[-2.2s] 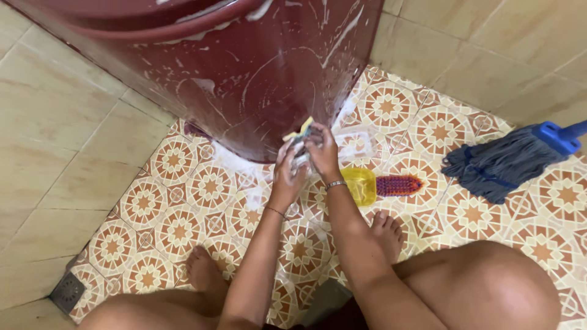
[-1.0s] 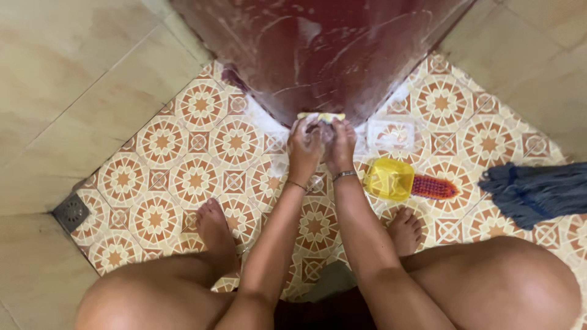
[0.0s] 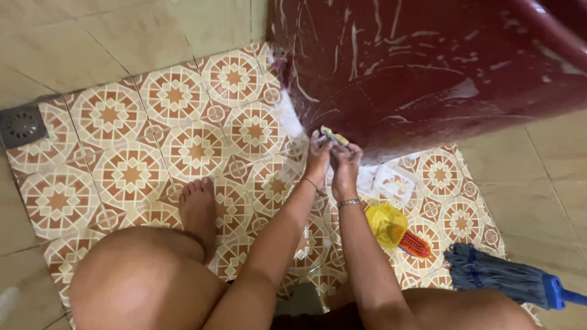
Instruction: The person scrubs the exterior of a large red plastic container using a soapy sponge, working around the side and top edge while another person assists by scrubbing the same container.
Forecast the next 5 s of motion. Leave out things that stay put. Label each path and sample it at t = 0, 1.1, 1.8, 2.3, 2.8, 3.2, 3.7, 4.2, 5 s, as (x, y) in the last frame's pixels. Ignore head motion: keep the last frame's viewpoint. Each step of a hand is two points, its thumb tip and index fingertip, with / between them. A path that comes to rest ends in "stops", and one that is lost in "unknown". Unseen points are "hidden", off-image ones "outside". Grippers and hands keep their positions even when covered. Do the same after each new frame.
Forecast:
yellow and green sponge: (335, 138) (375, 119) (475, 118) (445, 145) (424, 155) (427, 133) (492, 119) (386, 114) (314, 133)
left hand: (329, 141)/(326, 133) (372, 135)/(363, 114) (449, 153)/(452, 122) (425, 165)/(432, 145) (399, 162)/(402, 153) (388, 146)/(393, 135) (365, 132)/(368, 123) (386, 135)/(383, 116) (313, 140)/(315, 136)
right hand: (339, 152)/(349, 145) (386, 145)/(391, 134) (460, 144)/(475, 134) (426, 145)/(443, 144) (420, 156)/(435, 157) (420, 141)/(439, 133) (492, 122)/(513, 118) (398, 137)/(401, 124) (321, 150)/(318, 142)

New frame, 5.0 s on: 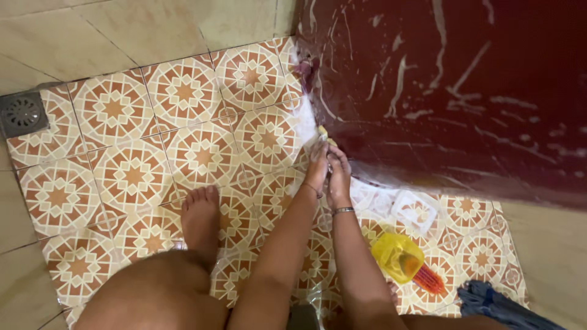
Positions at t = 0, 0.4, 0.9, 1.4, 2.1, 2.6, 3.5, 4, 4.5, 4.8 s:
yellow and green sponge: (326, 138) (330, 133) (449, 86) (561, 168) (425, 184) (418, 181) outside (495, 118) (326, 125) (322, 136)
left hand: (324, 144)/(326, 139) (328, 138)/(330, 133) (429, 128)/(437, 96) (541, 225)/(552, 181) (412, 201)/(422, 188) (408, 192)/(409, 181) (506, 202)/(521, 162) (444, 145)/(454, 115) (326, 128)/(323, 125) (321, 137)/(320, 134)
right hand: (332, 158)/(329, 148) (337, 155)/(334, 142) (431, 156)/(449, 116) (528, 186)/(561, 168) (413, 183)/(430, 178) (403, 180)/(421, 181) (585, 199)/outside (452, 184)/(506, 148) (327, 156)/(328, 141) (325, 157)/(319, 143)

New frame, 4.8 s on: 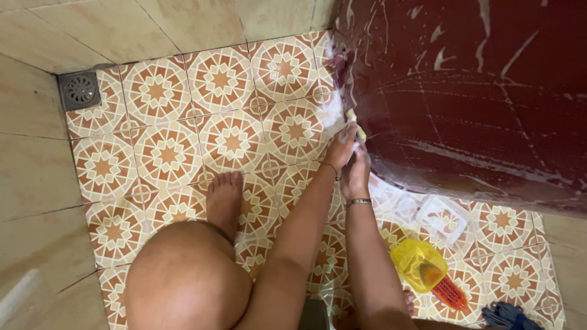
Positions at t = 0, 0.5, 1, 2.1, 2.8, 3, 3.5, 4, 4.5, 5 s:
yellow and green sponge: (356, 126) (475, 112) (549, 172) (422, 185) (522, 157) (539, 159) (438, 136) (367, 136) (422, 125) (550, 183)
left hand: (355, 126)/(352, 125) (458, 136)/(456, 113) (533, 214)/(543, 183) (414, 209)/(413, 191) (496, 186)/(504, 159) (492, 184)/(506, 160) (425, 157)/(424, 135) (376, 142)/(366, 134) (420, 143)/(418, 125) (546, 246)/(539, 192)
right hand: (359, 144)/(353, 132) (484, 166)/(467, 130) (550, 206)/(543, 181) (431, 195)/(427, 187) (554, 204)/(535, 170) (563, 222)/(544, 175) (439, 179)/(437, 155) (373, 169)/(366, 153) (420, 165)/(417, 144) (529, 213)/(553, 188)

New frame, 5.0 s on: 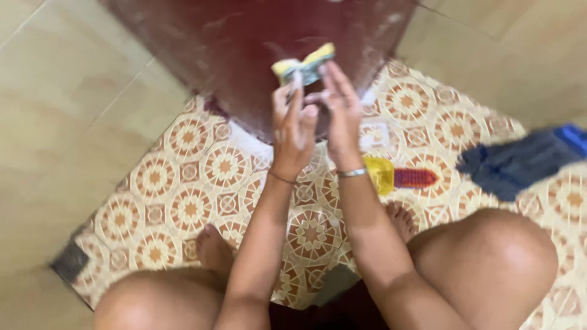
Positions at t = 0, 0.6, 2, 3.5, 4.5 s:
yellow and green sponge: (304, 66) (307, 127) (244, 70) (243, 138) (319, 112)
left hand: (313, 108)/(298, 76) (314, 143)/(308, 135) (239, 129)/(226, 83) (225, 142)/(240, 135) (317, 140)/(310, 124)
right hand: (324, 93)/(329, 65) (318, 132)/(317, 125) (270, 95)/(264, 75) (251, 150)/(247, 144) (326, 125)/(330, 111)

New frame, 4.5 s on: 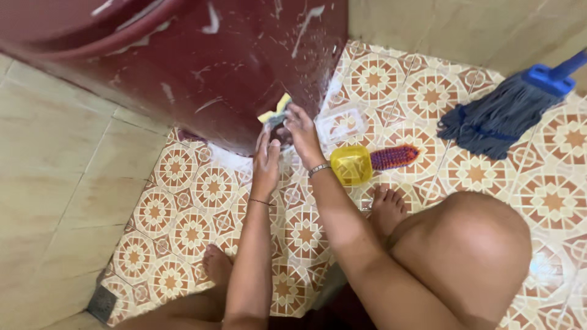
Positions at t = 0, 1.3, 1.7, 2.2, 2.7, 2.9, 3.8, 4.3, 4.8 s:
yellow and green sponge: (275, 112) (287, 148) (242, 128) (202, 138) (213, 161) (221, 165) (194, 108) (288, 115) (297, 134)
left hand: (275, 142)/(268, 127) (267, 154)/(281, 151) (231, 176)/(229, 142) (192, 160)/(189, 139) (201, 172)/(212, 159) (209, 170)/(225, 160) (189, 163)/(185, 122) (275, 144)/(281, 129) (284, 152)/(282, 143)
right hand: (287, 122)/(289, 107) (292, 154)/(292, 147) (267, 143)/(262, 123) (226, 166)/(221, 140) (227, 172)/(220, 169) (236, 172)/(227, 173) (246, 129)/(232, 106) (294, 135)/(299, 113) (296, 142)/(304, 132)

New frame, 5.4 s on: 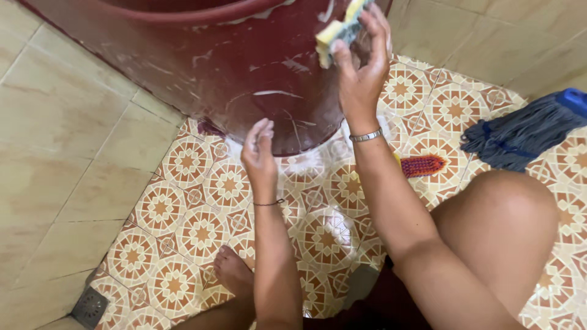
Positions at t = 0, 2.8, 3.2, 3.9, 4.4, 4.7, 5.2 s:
yellow and green sponge: (342, 28) hidden (238, 110) (168, 1) outside outside (308, 10)
right hand: (332, 47)/(358, 18) (295, 78)/(292, 62) (325, 104)/(323, 81) outside outside outside outside

